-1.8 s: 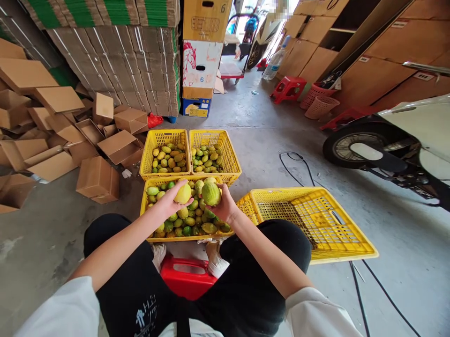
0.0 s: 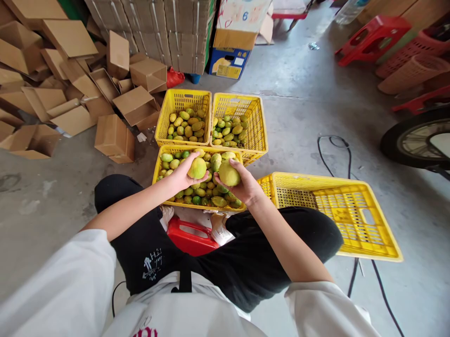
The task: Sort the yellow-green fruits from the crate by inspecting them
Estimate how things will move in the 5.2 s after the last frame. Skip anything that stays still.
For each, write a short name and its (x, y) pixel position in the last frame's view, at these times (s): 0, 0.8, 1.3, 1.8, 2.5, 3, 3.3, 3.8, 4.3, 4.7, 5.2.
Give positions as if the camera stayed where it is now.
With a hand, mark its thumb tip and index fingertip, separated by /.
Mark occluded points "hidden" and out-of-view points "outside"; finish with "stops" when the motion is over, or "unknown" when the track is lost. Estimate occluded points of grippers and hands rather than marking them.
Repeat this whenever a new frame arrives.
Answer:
left hand: (201, 153)/(201, 157) (204, 156)/(199, 154) (194, 157)/(197, 158) (196, 156)/(193, 158) (201, 161)/(196, 162) (197, 159)/(194, 162) (202, 160)/(196, 160) (201, 159)/(197, 161) (198, 160)/(196, 163) (203, 163)/(198, 162) (202, 163)/(198, 164)

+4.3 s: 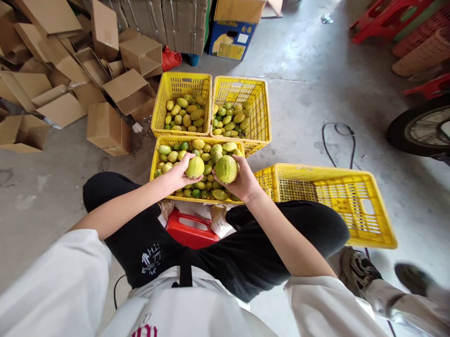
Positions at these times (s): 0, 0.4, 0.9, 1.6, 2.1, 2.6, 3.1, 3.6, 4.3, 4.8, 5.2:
left hand: (197, 153)/(194, 156) (203, 156)/(197, 155) (202, 155)/(197, 157) (197, 156)/(199, 160) (200, 157)/(195, 157) (203, 158)/(200, 161) (199, 158)/(196, 160) (206, 157)/(197, 157) (204, 157)/(197, 157) (193, 159)/(197, 159) (203, 155)/(198, 156)

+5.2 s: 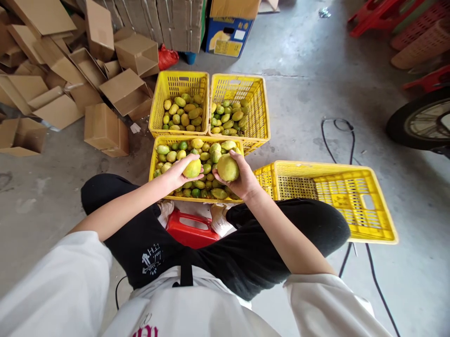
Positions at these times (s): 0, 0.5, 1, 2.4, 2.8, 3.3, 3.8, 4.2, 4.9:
small yellow-green lemon: (192, 168) (191, 170) (191, 171) (192, 172) (190, 170) (188, 170) (184, 171) (177, 179) (189, 223)
large bumpy green lemon: (228, 168) (229, 169) (231, 169) (228, 167) (227, 164) (233, 165) (229, 166) (232, 166) (223, 176)
left hand: (202, 155)/(197, 155) (193, 157)/(193, 160) (201, 157)/(195, 159) (205, 160)/(195, 160) (196, 156)/(189, 157) (199, 159)/(190, 158) (190, 156)/(188, 160) (184, 167)/(178, 168) (189, 209)/(186, 212)
right hand: (227, 147)/(226, 154) (228, 148)/(224, 156) (228, 149)/(226, 155) (226, 152)/(231, 153) (232, 149)/(228, 152) (231, 148)/(225, 154) (230, 146)/(227, 150) (235, 143)/(225, 156) (225, 153)/(216, 167)

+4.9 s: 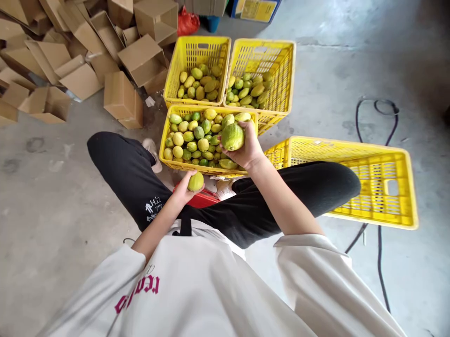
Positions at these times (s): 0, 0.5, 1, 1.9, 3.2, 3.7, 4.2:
small yellow-green lemon: (195, 182) (200, 179) (193, 173) hidden (192, 172) (193, 174) (271, 10)
large bumpy green lemon: (233, 137) (227, 136) (224, 164) (219, 168) (217, 175) (196, 65) (182, 89)
left hand: (196, 170)/(193, 172) (199, 167)/(204, 167) (193, 162)/(191, 166) unknown
right hand: (238, 110)/(227, 128) (224, 111)/(220, 125) (228, 146)/(220, 150) (226, 149)/(218, 155) (219, 163)/(216, 161) (217, 117)/(214, 115) (240, 142)/(241, 145)

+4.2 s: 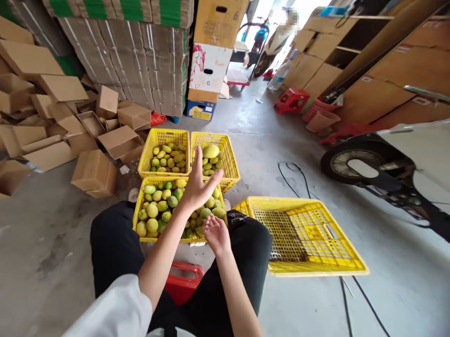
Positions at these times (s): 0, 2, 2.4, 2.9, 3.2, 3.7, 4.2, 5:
bright yellow lemon: (167, 194) (167, 194) (167, 194) (172, 190) (176, 188) (182, 185) (179, 186) (176, 186)
dull yellow lemon: (152, 225) (152, 225) (152, 225) (162, 220) (168, 216) (179, 211) (197, 187) (194, 184)
left hand: (223, 177)/(212, 153) (155, 221)/(162, 212) (160, 223)/(165, 208) (178, 197)/(185, 187) (178, 196)/(189, 186) (182, 192)/(185, 181) (184, 177)/(179, 179) (181, 175)/(176, 179)
right hand: (212, 217)/(213, 219) (189, 225)/(189, 227) (171, 233)/(169, 236) (171, 239)/(158, 236) unknown

